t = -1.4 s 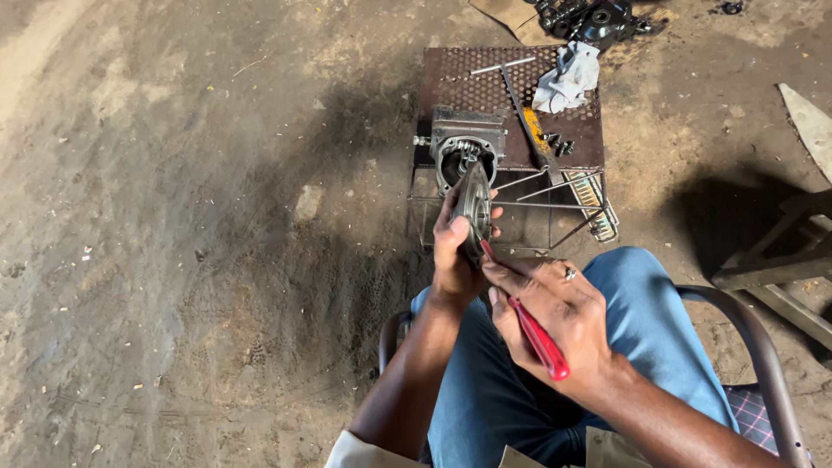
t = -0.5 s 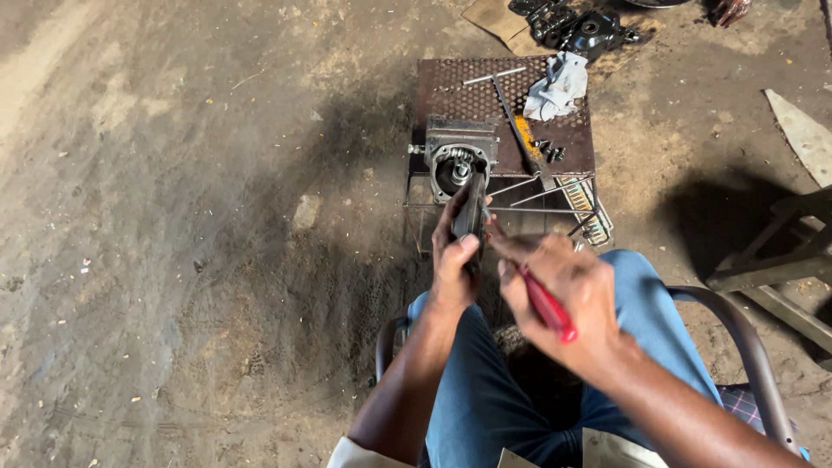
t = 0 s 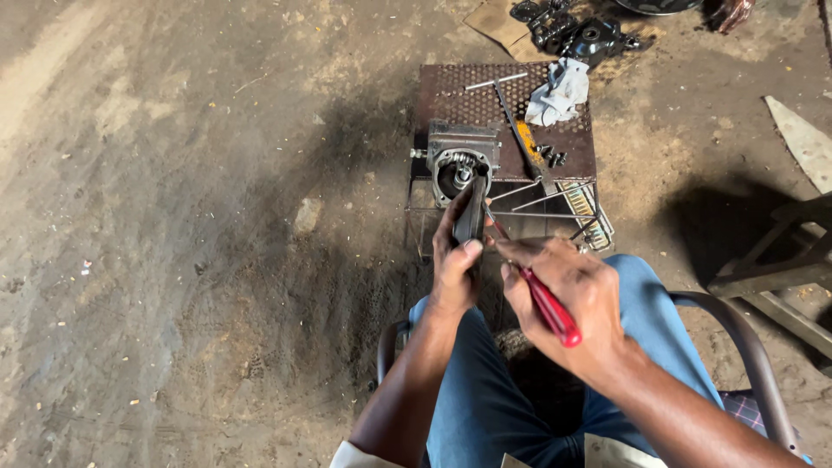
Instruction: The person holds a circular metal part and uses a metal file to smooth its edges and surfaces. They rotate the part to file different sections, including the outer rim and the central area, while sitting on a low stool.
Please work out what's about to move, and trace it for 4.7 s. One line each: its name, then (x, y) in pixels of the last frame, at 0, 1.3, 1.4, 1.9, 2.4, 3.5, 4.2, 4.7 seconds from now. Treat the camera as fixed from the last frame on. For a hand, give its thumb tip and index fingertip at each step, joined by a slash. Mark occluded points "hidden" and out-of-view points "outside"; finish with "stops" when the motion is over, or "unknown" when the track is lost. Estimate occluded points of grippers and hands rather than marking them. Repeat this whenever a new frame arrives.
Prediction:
round gray metal cover: (469, 218) (479, 217) (477, 217) (467, 216) (465, 205) (465, 216) (475, 215) (503, 210)
red-handled screwdriver: (533, 285) (581, 259) (605, 246) (591, 141) (512, 115) (512, 144) stops
flat yellow and silver file blade: (533, 152) (533, 152) (533, 152) (533, 152) (533, 152) (538, 151) (597, 151) (565, 127)
left hand: (475, 241)/(474, 184) (499, 255)/(475, 178) (499, 253)/(468, 178) (440, 215)/(463, 183) (426, 191)/(473, 193) (426, 200)/(473, 200) (485, 228)/(459, 184) (516, 246)/(503, 167)
right hand: (512, 271)/(504, 239) (549, 253)/(555, 232) (573, 241)/(579, 227) (582, 162)/(579, 167) (523, 146)/(517, 133) (556, 176)/(558, 177) (564, 196)/(564, 190) (536, 172)/(537, 171)

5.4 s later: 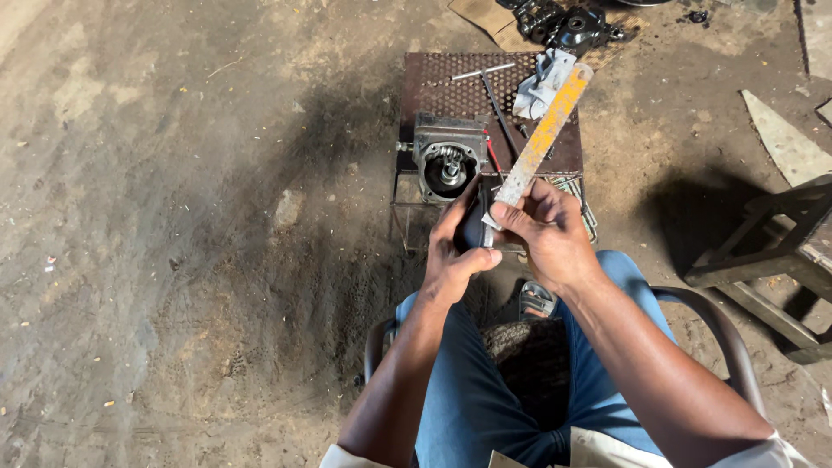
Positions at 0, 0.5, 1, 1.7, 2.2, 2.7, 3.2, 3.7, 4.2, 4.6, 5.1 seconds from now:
round gray metal cover: (476, 225) (483, 227) (479, 226) (480, 225) (482, 232) (491, 242) (490, 242) (485, 237) (479, 229) (473, 225) (446, 204)
flat yellow and silver file blade: (538, 144) (544, 152) (543, 156) (545, 154) (542, 162) (543, 162) (545, 156) (544, 155) (541, 152) (535, 150) (473, 128)
left hand: (490, 257)/(478, 179) (497, 263)/(487, 184) (493, 262)/(486, 182) (492, 262)/(487, 183) (499, 267)/(485, 181) (506, 279)/(497, 189) (501, 278)/(495, 191) (499, 272)/(491, 190) (494, 265)/(477, 186) (490, 262)/(473, 189) (464, 229)/(446, 181)
right hand: (498, 203)/(501, 193) (509, 200)/(514, 196) (509, 202)/(507, 197) (508, 208)/(507, 198) (510, 208)/(511, 202) (520, 198)/(524, 200) (519, 198)/(521, 199) (510, 213)/(508, 200) (504, 218)/(503, 209) (497, 217)/(495, 206) (458, 183)/(454, 174)

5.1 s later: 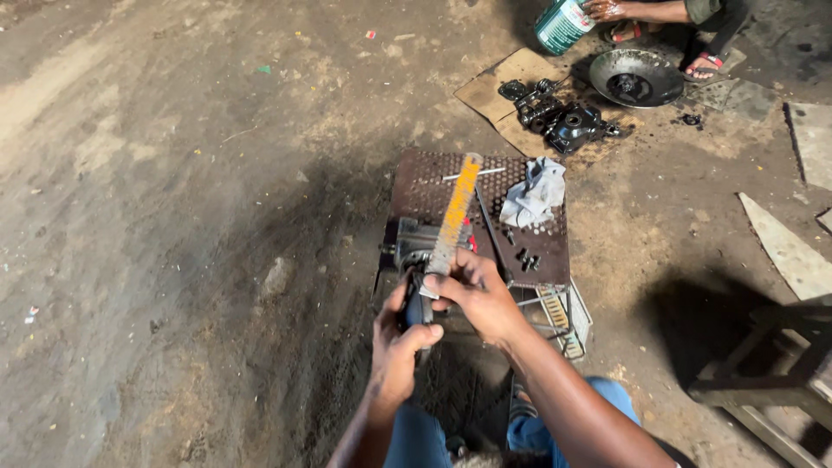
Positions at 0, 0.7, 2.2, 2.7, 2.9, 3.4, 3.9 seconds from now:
round gray metal cover: (415, 303) (423, 301) (398, 289) (395, 288) (393, 287) (401, 295) (411, 306)
flat yellow and silver file blade: (451, 225) (447, 229) (435, 233) (433, 235) (437, 232) (444, 224) (447, 229)
left hand: (430, 333)/(419, 277) (437, 318)/(421, 267) (430, 315)/(387, 258) (426, 308)/(386, 260) (422, 304)/(386, 261) (401, 294)/(387, 270) (419, 309)/(407, 282)
right hand: (429, 281)/(427, 272) (434, 264)/(430, 263) (425, 289)/(418, 277) (420, 292)/(417, 282) (421, 288)/(421, 283) (417, 284)/(412, 269) (427, 273)/(421, 268)

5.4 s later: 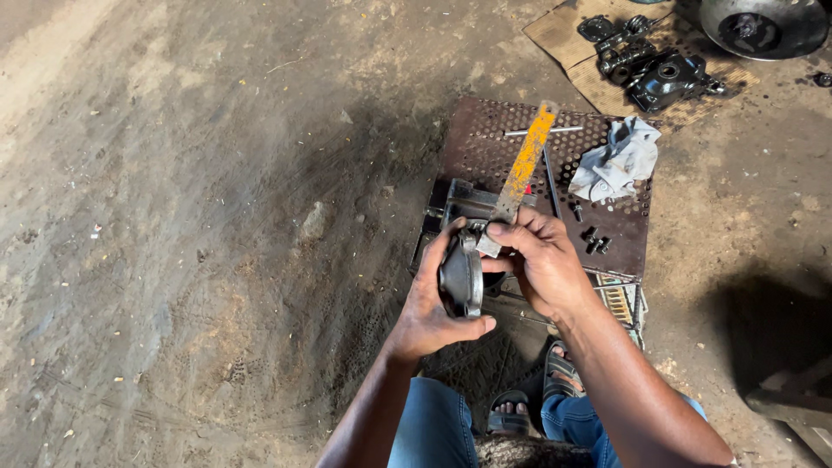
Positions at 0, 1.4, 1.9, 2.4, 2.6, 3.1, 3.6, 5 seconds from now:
flat yellow and silver file blade: (516, 179) (511, 184) (512, 177) (513, 179) (514, 178) (514, 179) (514, 177) (553, 160)
right hand: (497, 226)/(487, 221) (486, 236)/(480, 233) (484, 241)/(477, 233) (485, 237)/(478, 232) (487, 240)/(480, 233) (485, 237)/(478, 232) (485, 238)/(478, 231) (496, 228)/(500, 225)

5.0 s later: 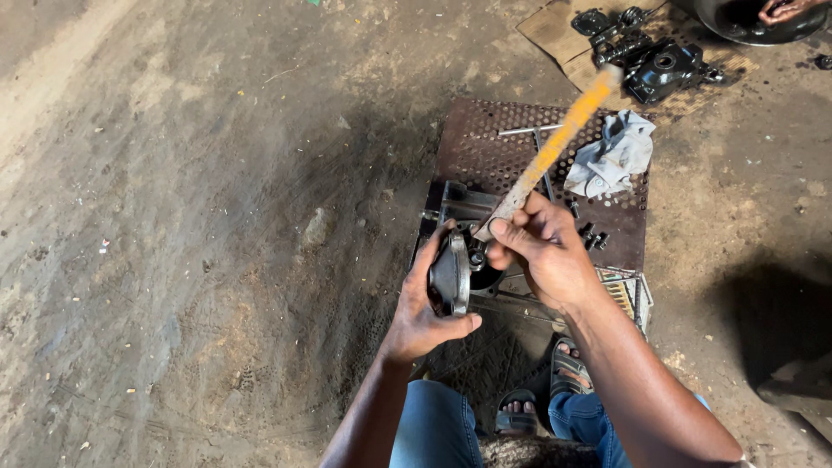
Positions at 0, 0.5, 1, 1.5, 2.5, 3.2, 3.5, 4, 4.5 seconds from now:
round gray metal cover: (450, 273) (452, 274) (458, 277) (468, 278) (466, 278) (467, 279) (464, 280) stops
flat yellow and silver file blade: (547, 155) (538, 166) (542, 168) (550, 176) (551, 177) (552, 177) (553, 171) (542, 179) (538, 167)
left hand: (476, 320)/(450, 223) (477, 320)/(451, 224) (483, 317)/(451, 226) (495, 312)/(455, 229) (492, 314)/(456, 228) (490, 314)/(457, 231) (489, 313)/(454, 229) (485, 314)/(455, 229) (479, 321)/(455, 228)
right hand: (493, 226)/(497, 222) (488, 230)/(489, 200) (494, 223)/(500, 184) (488, 226)/(500, 198) (488, 227)/(497, 208) (487, 227)/(498, 210) (484, 231)/(494, 214) (485, 230)/(495, 211) (487, 230)/(494, 185)

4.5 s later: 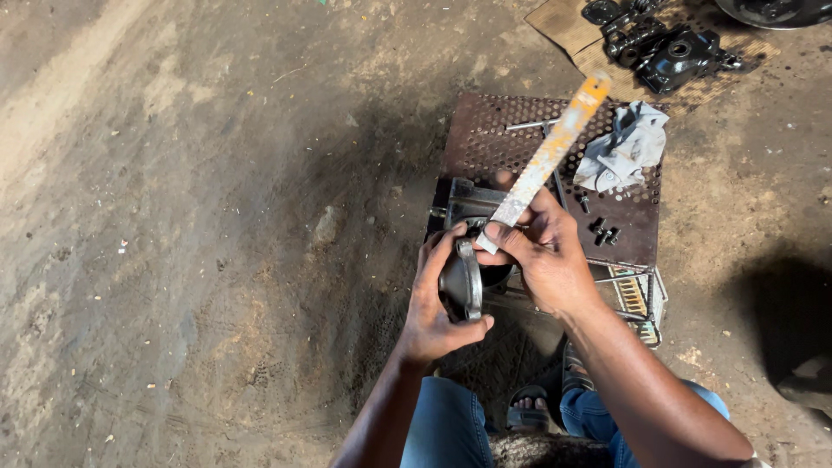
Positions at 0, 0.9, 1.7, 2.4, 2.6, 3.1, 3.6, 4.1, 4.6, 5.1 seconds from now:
flat yellow and silver file blade: (543, 162) (521, 174) (512, 172) (523, 164) (560, 157) (535, 177) (520, 178) (516, 179) (495, 193) (511, 176)
left hand: (486, 320)/(459, 227) (485, 328)/(465, 230) (479, 326)/(465, 232) (478, 325)/(460, 229) (475, 322)/(457, 228) (478, 326)/(459, 228) (482, 329)/(465, 233) (483, 331)/(469, 235) (477, 318)/(455, 228) (467, 283)/(452, 229)
right hand: (492, 228)/(499, 182) (485, 243)/(483, 198) (483, 253)/(475, 205) (485, 251)/(483, 221) (502, 229)/(511, 222) (491, 237)/(492, 194) (488, 236)/(494, 203) (486, 241)/(491, 191) (475, 259)/(476, 202) (478, 250)/(486, 188)

